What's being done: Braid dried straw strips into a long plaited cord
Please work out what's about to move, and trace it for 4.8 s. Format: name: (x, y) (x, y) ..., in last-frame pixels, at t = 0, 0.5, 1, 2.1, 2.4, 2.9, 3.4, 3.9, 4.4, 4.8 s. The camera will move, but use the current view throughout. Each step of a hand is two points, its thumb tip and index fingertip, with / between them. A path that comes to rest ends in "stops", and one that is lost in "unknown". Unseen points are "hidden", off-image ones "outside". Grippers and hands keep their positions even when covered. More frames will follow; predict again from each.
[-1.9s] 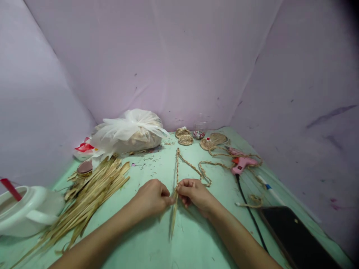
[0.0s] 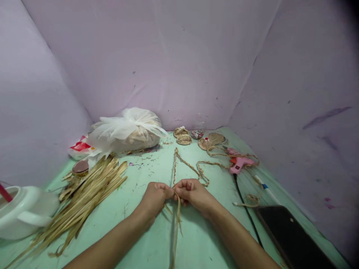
left hand: (175, 190)/(174, 197) (174, 195)/(172, 199) (174, 194)/(173, 197) (174, 192)/(172, 196) (172, 195)/(173, 200) (171, 203)/(172, 206) (174, 191)/(176, 197) (170, 197)/(168, 201) (171, 198)/(172, 202) (173, 195)/(173, 198)
right hand: (173, 189)/(175, 192) (179, 194)/(179, 198) (175, 208)/(173, 212) (173, 189)/(174, 194) (172, 190)/(174, 195) (172, 191)/(173, 194) (170, 188)/(175, 194) (178, 195)/(174, 196) (176, 216)/(172, 210) (185, 183)/(181, 184)

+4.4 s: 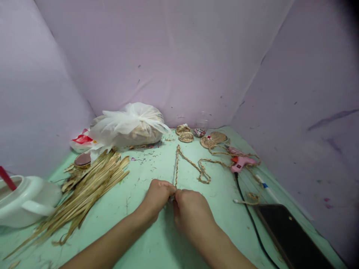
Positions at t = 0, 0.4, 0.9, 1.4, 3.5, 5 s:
left hand: (174, 193)/(175, 197) (175, 190)/(175, 193) (174, 192)/(170, 199) (104, 168)/(105, 172) unknown
right hand: (178, 210)/(174, 205) (188, 179)/(184, 179) (175, 189)/(179, 191) (173, 189)/(181, 195) (176, 188)/(180, 191) (175, 186)/(179, 190)

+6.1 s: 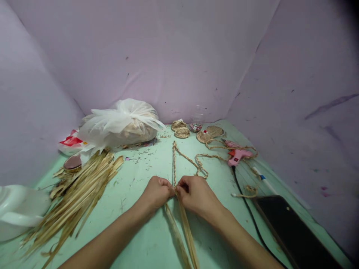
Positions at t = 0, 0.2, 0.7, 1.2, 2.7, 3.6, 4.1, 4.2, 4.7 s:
dried straw strip: (188, 232) (188, 234) (189, 248) (195, 235) (192, 237) hidden hidden hidden hidden
left hand: (174, 193)/(173, 195) (173, 193)/(173, 197) (172, 194)/(170, 196) (172, 194)/(172, 197) (170, 196)/(173, 196) (168, 195)/(168, 199) (170, 198)/(169, 201) (170, 198)/(168, 201) (169, 195)/(165, 201)
right hand: (181, 189)/(179, 193) (181, 192)/(180, 199) (174, 203)/(171, 209) (171, 192)/(170, 193) (168, 187)/(172, 194) (176, 194)/(175, 198) (171, 216)/(166, 211) (169, 210)/(171, 215) (169, 192)/(173, 197)

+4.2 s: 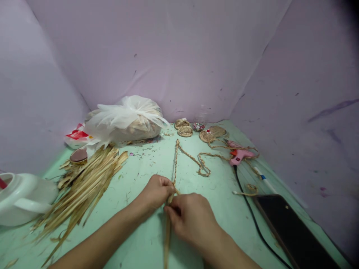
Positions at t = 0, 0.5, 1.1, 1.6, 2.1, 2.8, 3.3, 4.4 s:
dried straw strip: hidden hidden hidden hidden hidden (144, 225) (145, 222) (188, 221)
left hand: (174, 192)/(172, 194) (173, 190)/(170, 194) (174, 189)/(173, 198) (134, 171)/(133, 176) (107, 169)/(101, 170) (169, 189)/(169, 191) (175, 186)/(171, 192) (173, 190)/(170, 201)
right hand: (173, 203)/(175, 208) (173, 186)/(177, 191) (172, 185)/(176, 195) (173, 185)/(178, 194) (172, 185)/(178, 195) (173, 185)/(176, 191) (173, 186)/(175, 189) (172, 185)/(175, 189)

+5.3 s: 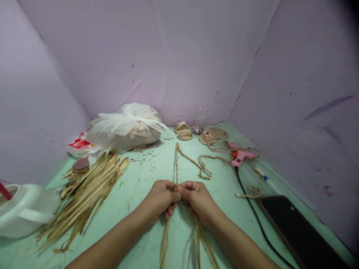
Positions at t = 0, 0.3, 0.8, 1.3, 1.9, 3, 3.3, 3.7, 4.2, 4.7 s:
dried straw strip: (203, 235) (201, 237) (211, 244) hidden hidden hidden hidden hidden hidden hidden
left hand: (179, 199)/(180, 194) (180, 195)/(179, 197) (179, 193)/(176, 198) (179, 197)/(178, 200) (178, 200)/(176, 202) (175, 199)/(172, 204) (172, 201)/(170, 209) (174, 233)/(180, 204) (161, 194)/(164, 187) (178, 202)/(175, 207)
right hand: (174, 186)/(178, 194) (175, 185)/(180, 196) (178, 192)/(177, 198) (184, 194)/(184, 201) (185, 194)/(186, 205) (178, 194)/(180, 201) (177, 195)/(179, 201) (176, 193)/(179, 200) (178, 194)/(183, 202) (185, 201)/(181, 203)

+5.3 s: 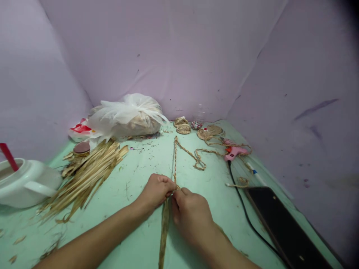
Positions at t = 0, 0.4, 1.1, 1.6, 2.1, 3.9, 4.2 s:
left hand: (175, 189)/(173, 193) (174, 186)/(170, 188) (168, 188)/(165, 195) (174, 190)/(177, 191) (171, 190)/(169, 193) (172, 204)/(174, 203) (174, 214)/(176, 214)
right hand: (176, 201)/(171, 198) (184, 175)/(181, 180) (172, 183)/(174, 187) (173, 183)/(177, 189) (178, 188)/(176, 190) (173, 186)/(173, 193) (172, 185)/(172, 191)

